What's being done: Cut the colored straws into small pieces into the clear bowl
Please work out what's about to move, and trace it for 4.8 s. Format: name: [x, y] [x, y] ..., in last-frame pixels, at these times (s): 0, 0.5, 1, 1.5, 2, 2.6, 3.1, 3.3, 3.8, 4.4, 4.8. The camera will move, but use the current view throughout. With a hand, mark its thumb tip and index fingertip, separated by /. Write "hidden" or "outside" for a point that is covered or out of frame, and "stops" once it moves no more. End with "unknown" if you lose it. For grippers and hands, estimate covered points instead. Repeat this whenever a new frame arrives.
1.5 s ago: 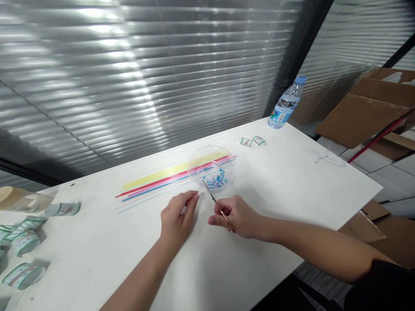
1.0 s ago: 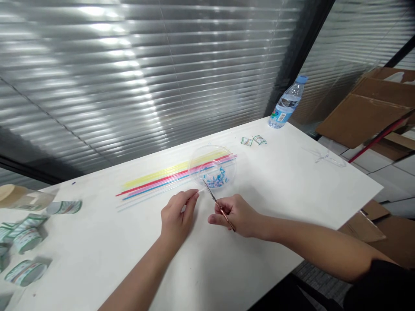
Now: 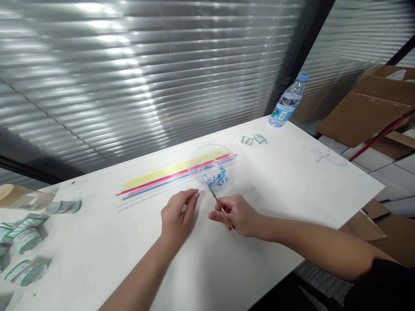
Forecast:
left hand: [194, 196]/[197, 194] [196, 197]/[199, 195] [197, 196]/[201, 194] [200, 193]/[202, 189] [200, 192]/[203, 188] [200, 193]/[204, 187] [200, 192]/[203, 188] [201, 193]/[204, 190] [200, 194]/[204, 191] [201, 195]/[205, 194] [201, 197]/[206, 197]
right hand: [208, 220]/[226, 218] [208, 226]/[226, 220] [208, 226]/[227, 219] [208, 218]/[226, 218] [209, 217]/[225, 218] [208, 217]/[226, 217] [211, 214]/[225, 218] [211, 220]/[226, 219] [210, 221]/[227, 219] [210, 225]/[227, 220] [210, 228]/[228, 220]

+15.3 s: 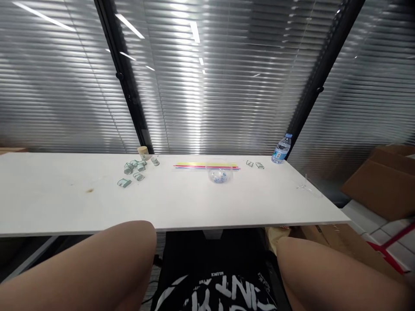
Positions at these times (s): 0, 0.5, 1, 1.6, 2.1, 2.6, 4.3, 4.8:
rose-gold scissors: hidden [397, 155] [238, 166] [251, 166] [242, 164] hidden hidden [228, 167]
clear plastic bowl: [220, 175] [220, 175] [215, 176] [214, 185] stops
green and white paper cup scrap: [250, 163] [250, 163] [250, 163] [250, 163] [250, 163] hidden hidden [213, 184]

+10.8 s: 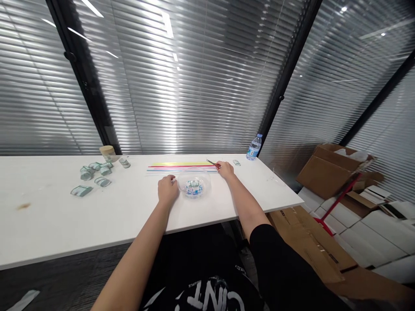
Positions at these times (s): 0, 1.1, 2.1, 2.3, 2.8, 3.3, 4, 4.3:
rose-gold scissors: [214, 164] [217, 164] [177, 176] [174, 174] [188, 183] [209, 186] [204, 195] [204, 194]
long pale pink straw: hidden [192, 162] [137, 186] [128, 195] [113, 188] [88, 227] [99, 215] [105, 210]
left hand: [176, 181]/[175, 177] [175, 182]/[176, 180] [166, 176]/[170, 187] [169, 178]/[173, 188] [170, 176]/[175, 183] [168, 183]/[171, 186] [177, 192]/[180, 194] [180, 196]/[184, 196]
right hand: [219, 169]/[216, 166] [217, 166]/[215, 164] [185, 175]/[180, 176] [184, 176]/[178, 175] [186, 186]/[195, 180] [203, 191]/[209, 192] [197, 202]/[204, 203] [197, 203]/[203, 201]

